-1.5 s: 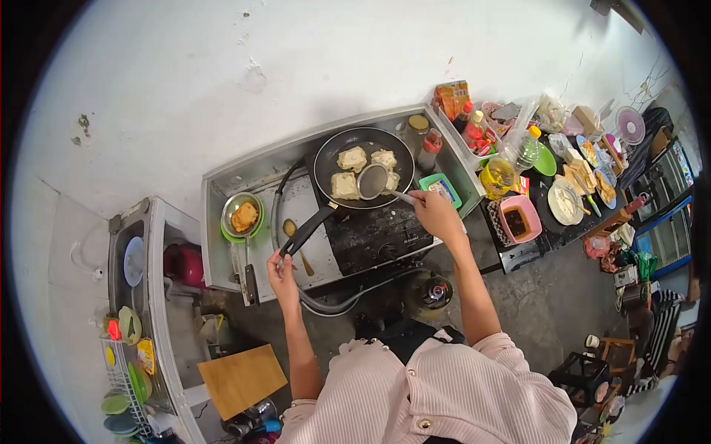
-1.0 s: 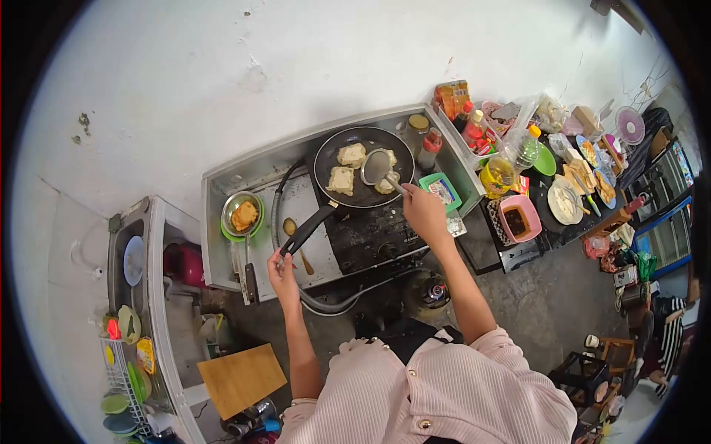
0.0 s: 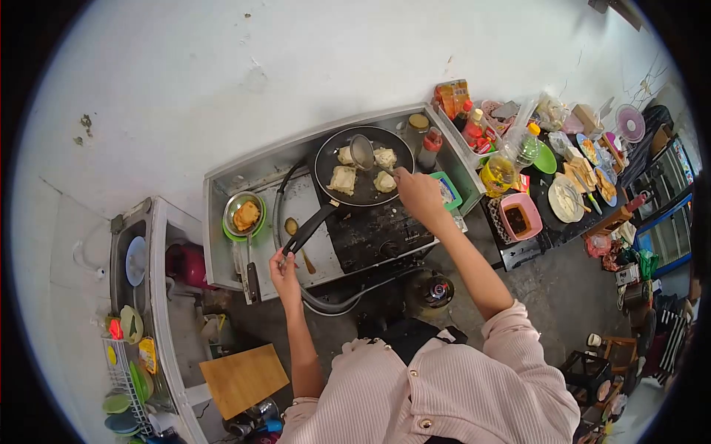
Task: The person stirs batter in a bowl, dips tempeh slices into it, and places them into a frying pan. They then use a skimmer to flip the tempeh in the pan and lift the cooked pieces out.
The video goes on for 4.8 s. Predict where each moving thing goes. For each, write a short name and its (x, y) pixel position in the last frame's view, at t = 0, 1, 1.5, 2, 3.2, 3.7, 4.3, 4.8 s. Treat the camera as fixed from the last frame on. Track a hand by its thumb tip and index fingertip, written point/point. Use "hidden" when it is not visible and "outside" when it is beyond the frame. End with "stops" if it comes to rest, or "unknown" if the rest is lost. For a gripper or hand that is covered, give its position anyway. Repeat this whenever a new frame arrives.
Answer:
metal mesh skimmer: (363, 153) (362, 158) (362, 160) (367, 155) (367, 166) (368, 181) (362, 164) (340, 165)
square battered tempeh slice: (343, 180) (342, 183) (337, 183) (341, 185) (346, 189) (345, 190) (336, 176) (327, 178)
right hand: (398, 179)/(403, 178) (404, 179)/(404, 178) (405, 174)/(404, 174) (413, 160)/(411, 159) (426, 165)/(424, 164) (424, 169)/(423, 168) (419, 175)/(418, 174) (399, 177)/(398, 175)

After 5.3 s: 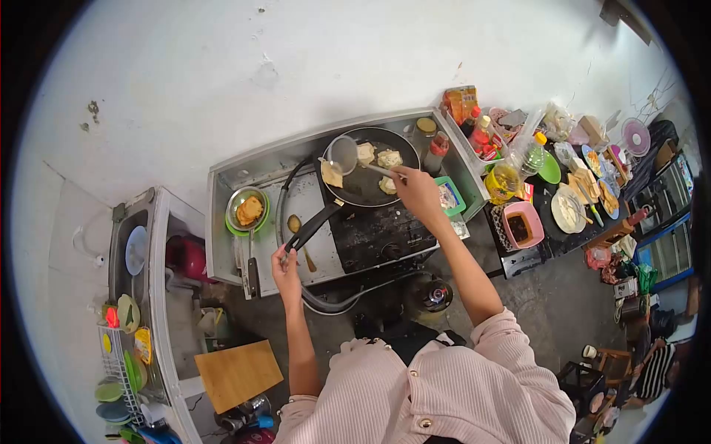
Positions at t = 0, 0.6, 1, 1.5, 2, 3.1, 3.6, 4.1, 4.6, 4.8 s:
metal mesh skimmer: (344, 157) (359, 168) (380, 143) (382, 136) (356, 149) (391, 166) (374, 170) (387, 145) (373, 130) (364, 132)
square battered tempeh slice: (331, 173) (350, 183) (351, 182) (351, 182) (351, 182) (371, 184) (373, 188) (385, 185) stops
small battered tempeh piece: (389, 184) (389, 184) (389, 184) (389, 184) (389, 184) (398, 169) (394, 165) stops
right hand: (395, 175)/(394, 175) (404, 175)/(406, 178) (426, 165)/(426, 165) (409, 142)/(412, 145) (396, 156)/(397, 159) (437, 184)/(437, 183) (425, 188)/(422, 184) (422, 163)/(423, 164) (402, 146)/(402, 148) (397, 142)/(396, 141)

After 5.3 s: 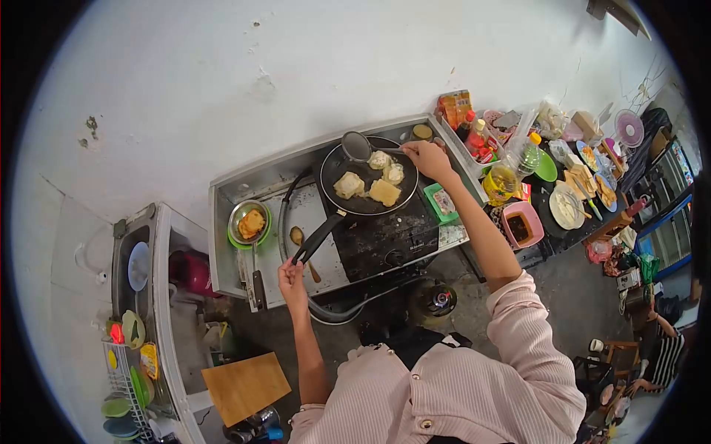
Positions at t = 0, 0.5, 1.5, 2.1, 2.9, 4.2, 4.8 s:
metal mesh skimmer: (359, 148) (364, 164) (365, 167) (369, 167) (369, 181) (358, 164) (374, 177)
square battered tempeh slice: (349, 185) (353, 193) (358, 197) (360, 197) (342, 194) (350, 194) (354, 201)
right hand: (405, 151)/(404, 150) (410, 158)/(411, 156) (410, 146)/(410, 146) (420, 143)/(420, 144) (420, 162)/(420, 163) (412, 162)/(411, 160) (422, 154)/(422, 155)

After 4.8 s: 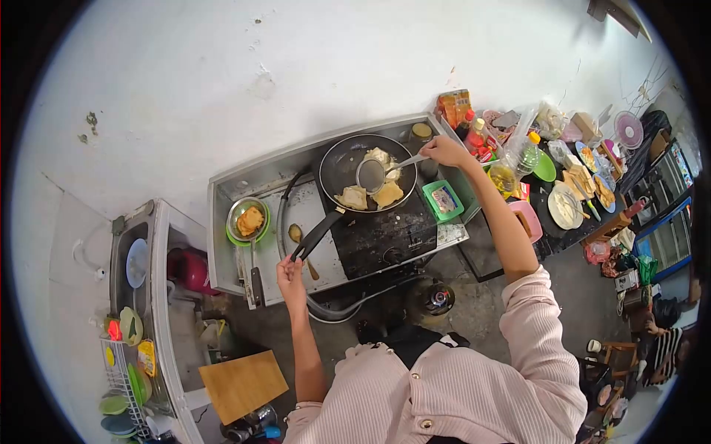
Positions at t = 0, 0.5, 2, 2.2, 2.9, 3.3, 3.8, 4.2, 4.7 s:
metal mesh skimmer: (373, 174) (371, 170) (353, 170) (356, 169) (372, 168) (389, 177) (368, 182) (389, 178) (385, 144)
square battered tempeh slice: (387, 194) (387, 194) (387, 194) (387, 194) (387, 194) (392, 192) (394, 185) (402, 178) (399, 176)
square battered tempeh slice: (353, 198) (347, 194) (349, 188) (354, 188) (353, 190) (353, 190) (353, 191) (372, 190) (377, 190)
right hand: (422, 152)/(421, 153) (430, 149)/(433, 155) (396, 164)/(396, 165) (398, 162)/(396, 163) (423, 167)/(424, 167) (438, 176)/(438, 177) (414, 185)/(414, 185) (434, 179)/(437, 181) (420, 153)/(422, 156)

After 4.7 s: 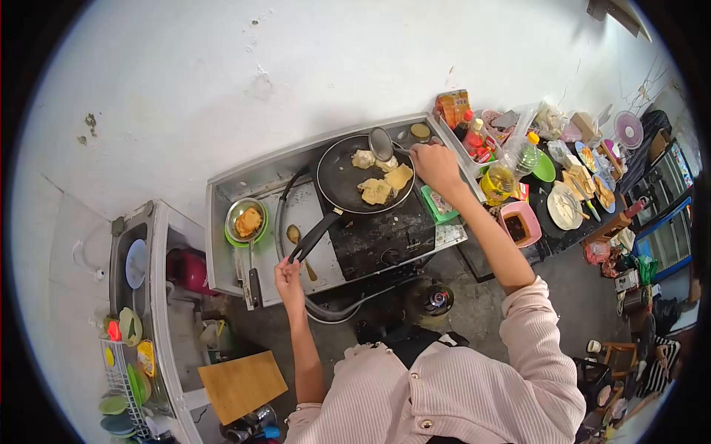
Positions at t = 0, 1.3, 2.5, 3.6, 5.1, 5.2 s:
metal mesh skimmer: (382, 145) (355, 155) (365, 171) (367, 170) (357, 171) (359, 171)
square battered tempeh slice: (399, 176) (399, 176) (399, 176) (383, 156) stops
square battered tempeh slice: (374, 191) (374, 191) (374, 191) (388, 180) stops
small battered tempeh piece: (363, 159) (337, 179) (344, 195) stops
small battered tempeh piece: (387, 163) (371, 171) hidden (353, 170) stops
right hand: (418, 153)/(420, 157) (393, 150)/(391, 150) (413, 171)/(414, 174) (406, 181)/(408, 181) (407, 183)/(407, 179) (414, 181)/(413, 179)

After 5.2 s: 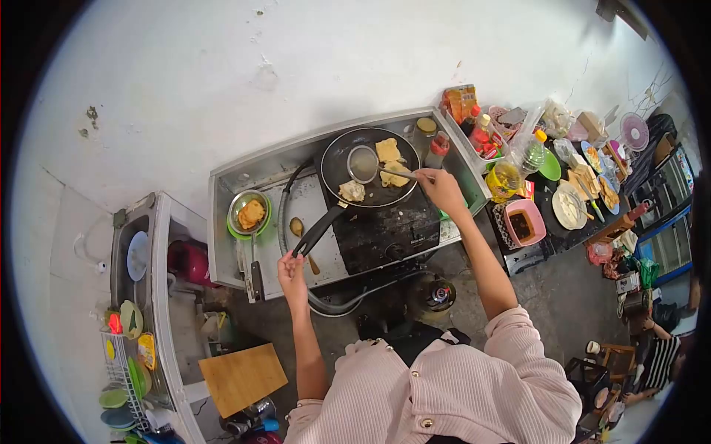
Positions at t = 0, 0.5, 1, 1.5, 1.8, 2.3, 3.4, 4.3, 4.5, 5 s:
metal mesh skimmer: (364, 164) (377, 170) (370, 170) (370, 163) (350, 165) (363, 158) (387, 168) (389, 169) (389, 162) (376, 159)
small battered tempeh piece: (352, 191) (352, 191) (352, 191) (352, 191) (352, 191) (366, 189) (373, 194) (355, 176) stops
right hand: (420, 176)/(419, 174) (418, 189)/(418, 189) (422, 191)/(421, 188) (415, 191)/(416, 188) (406, 172)/(405, 169) (429, 168)/(427, 165) (451, 168)/(449, 167) (443, 170)/(442, 169) (433, 170)/(432, 172) (414, 172)/(415, 173)

